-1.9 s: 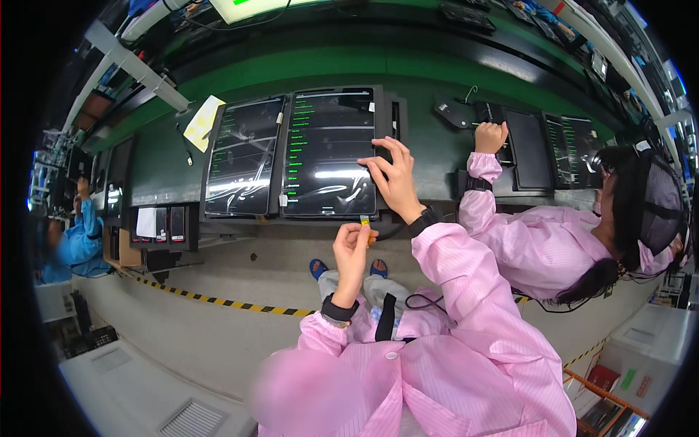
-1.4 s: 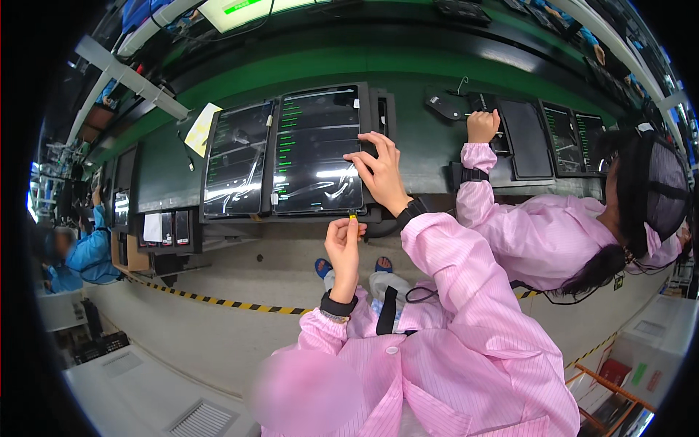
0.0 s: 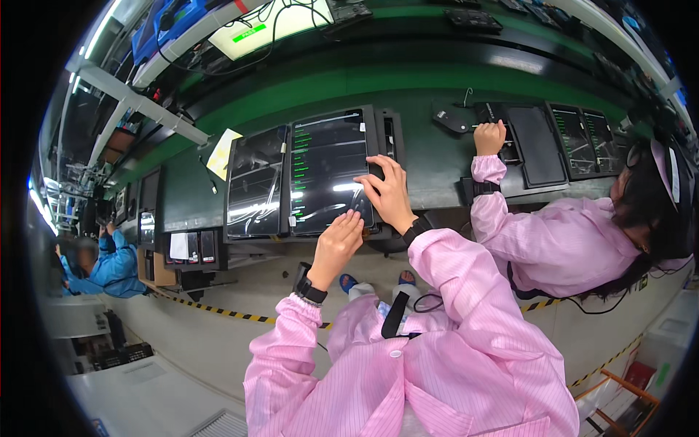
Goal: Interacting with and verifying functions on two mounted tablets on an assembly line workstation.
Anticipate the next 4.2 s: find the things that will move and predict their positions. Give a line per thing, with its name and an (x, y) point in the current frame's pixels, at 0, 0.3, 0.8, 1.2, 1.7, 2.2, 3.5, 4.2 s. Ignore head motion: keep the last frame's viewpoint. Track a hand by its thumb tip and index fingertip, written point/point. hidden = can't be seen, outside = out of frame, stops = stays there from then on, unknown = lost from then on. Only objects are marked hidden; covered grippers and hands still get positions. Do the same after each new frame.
left hand: (358, 233)/(362, 220) (360, 231)/(356, 212) (238, 231)/(238, 215) (234, 205)/(243, 204) (223, 225)/(232, 214) (220, 226)/(228, 210) (212, 191)/(224, 179) (232, 181)/(244, 177)
right hand: (365, 183)/(359, 179) (364, 178)/(360, 175) (372, 209)/(368, 196) (348, 229)/(342, 218) (319, 225)/(314, 215) (349, 220)/(349, 205) (396, 162)/(398, 149) (361, 161)/(366, 155)

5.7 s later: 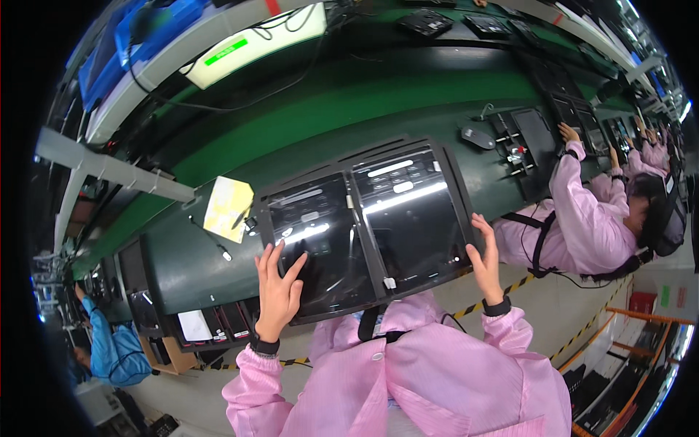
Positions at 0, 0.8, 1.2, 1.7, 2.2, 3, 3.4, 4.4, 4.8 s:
black foam tray with two tablets: (366, 229) (366, 229) (366, 229) (366, 229) (366, 229) (366, 229) (366, 229) (330, 139) (310, 101)
small yellow test card: hidden hidden hidden (481, 264) (442, 303) (380, 308) (427, 306) (450, 131) (383, 87)
small yellow test card: hidden hidden hidden hidden hidden (368, 305) (432, 304) hidden hidden
left hand: (301, 280)/(305, 258) (310, 271)/(314, 249) (330, 268)/(337, 245) (398, 278)/(400, 243) (394, 265)/(396, 236) (358, 265)/(355, 236) (322, 258)/(315, 237) (252, 168)/(250, 164) (255, 115)/(247, 123)
right hand: (467, 247)/(474, 223) (431, 232)/(426, 227) (453, 230)/(449, 225) (478, 265)/(477, 268) (445, 307)/(436, 306) (368, 304)/(370, 303) (432, 312)/(428, 314) (453, 136)/(447, 141) (384, 89)/(382, 92)

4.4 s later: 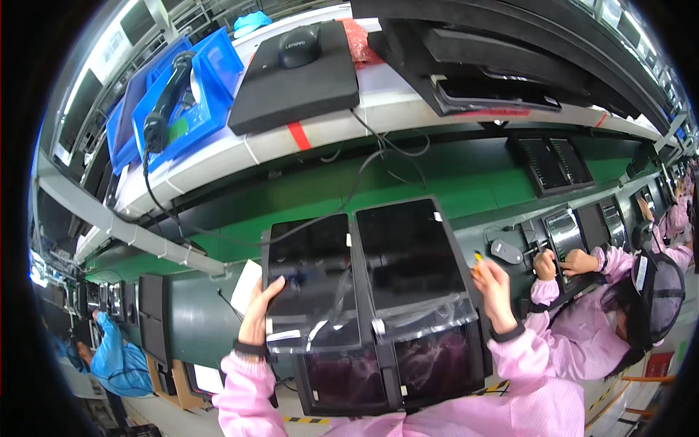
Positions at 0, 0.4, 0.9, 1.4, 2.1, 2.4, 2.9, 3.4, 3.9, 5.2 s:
black foam tray with two tablets: (360, 273) (345, 202) (310, 203) stops
stack of foam trays with tablets: (388, 369) (388, 369) (388, 369) (388, 369) (394, 341) (397, 351) (396, 355) (349, 386) (233, 396) (192, 341)
small yellow test card: (478, 258) (418, 193) (517, 263) (516, 300) (482, 281) (469, 274) (447, 262) (386, 270) (199, 324) (490, 283)
left hand: (283, 283)/(281, 273) (290, 203)/(281, 206) (240, 314)/(247, 299) (275, 336)/(277, 318) (301, 367)/(313, 366) (321, 381)/(333, 379) (326, 387)/(337, 383) (301, 407)/(312, 402) (242, 415)/(250, 412) (255, 339)/(259, 332)
right hand: (480, 264)/(474, 267) (419, 195)/(417, 197) (517, 267)/(514, 272) (516, 302)/(511, 305) (482, 299)/(474, 299) (475, 298)/(471, 295) (449, 267)/(444, 265) (389, 284)/(385, 278) (203, 326)/(206, 328) (493, 284)/(489, 287)

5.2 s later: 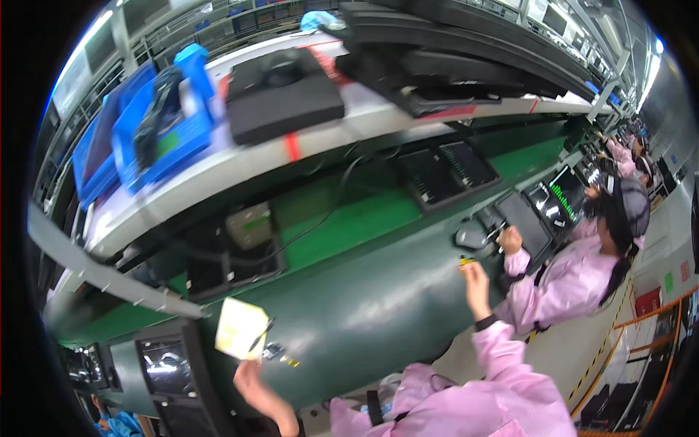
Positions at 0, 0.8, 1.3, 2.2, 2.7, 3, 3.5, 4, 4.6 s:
black foam tray with two tablets: (446, 173) (438, 176) (375, 253) (379, 300) (379, 300) (379, 300) (374, 298) (388, 326) (387, 328)
small yellow test card: (464, 262) (497, 325) (480, 335) (491, 344) (481, 338) (485, 324) (447, 239) (471, 303) (466, 304)
small yellow test card: (467, 260) (503, 326) (486, 333) (495, 341) (485, 335) (489, 320) (483, 310) (477, 299) (473, 301)
round black stool: (435, 350) (435, 350) (435, 350) (442, 349) (441, 354) (422, 384) hidden hidden hidden
left hand: (257, 368)/(259, 361) (395, 192)/(389, 203) (345, 308)/(346, 311) (424, 350)/(421, 352) (424, 354)/(419, 355) (409, 397)/(411, 403) (299, 402)/(297, 391) (351, 360)/(351, 343) (395, 353)/(386, 349)
right hand: (467, 262)/(464, 267) (500, 329)/(494, 333) (482, 338)/(477, 344) (497, 346)/(495, 351) (484, 344)/(482, 346) (488, 329)/(488, 332) (450, 241)/(448, 243) (475, 307)/(471, 309) (468, 309)/(466, 309)

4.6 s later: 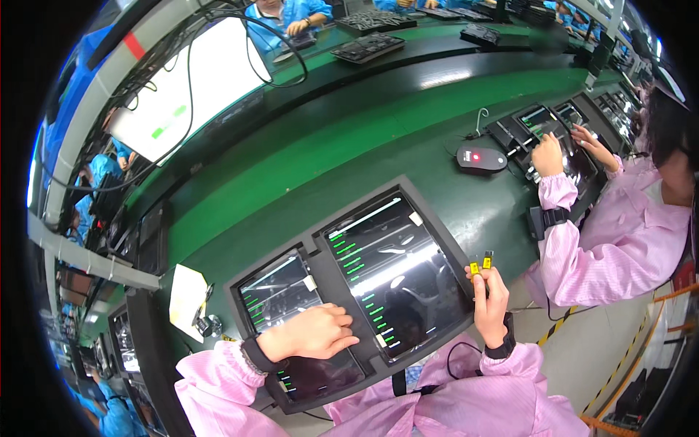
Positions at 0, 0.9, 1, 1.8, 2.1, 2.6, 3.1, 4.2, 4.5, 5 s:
small yellow test card: (475, 268) (468, 272) (470, 274) (370, 406) (372, 397) (368, 399) stops
small yellow test card: (487, 262) (470, 257) (473, 259) (382, 393) (388, 382) (385, 382) (384, 376) (447, 360) (483, 335) (475, 327)
left hand: (354, 344)/(343, 335) (384, 322)/(377, 315) (376, 318)/(375, 316) outside/(334, 429) outside/(332, 432) outside/(331, 431) (365, 393)/(363, 379) (293, 405)/(292, 388) outside/(314, 405) (369, 436)/(368, 394)
right hand: (479, 276)/(476, 277) (469, 273)/(460, 276) (472, 272)/(461, 276) (380, 407)/(373, 405) (384, 394)/(377, 395) (381, 394)/(374, 395) (381, 386)/(374, 383) (449, 363)/(443, 361) (487, 341)/(480, 347) (478, 331)/(469, 335)

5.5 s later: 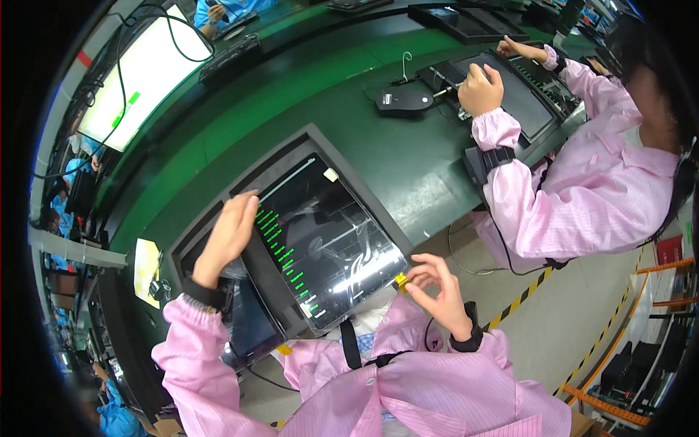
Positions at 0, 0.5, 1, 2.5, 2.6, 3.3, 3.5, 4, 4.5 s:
left hand: (254, 201)/(254, 191) (262, 187)/(259, 204) (162, 298)/(166, 268) (249, 399)/(251, 396) (226, 396)/(227, 392) (174, 386)/(168, 355) (109, 390)/(98, 365) unknown
right hand: (408, 286)/(410, 267) (397, 279)/(403, 260) (346, 305)/(331, 290) (423, 340)/(425, 340) (419, 345)/(418, 343) (348, 306)/(336, 296) (273, 395)/(249, 361) outside/(188, 388) (368, 220)/(361, 217)

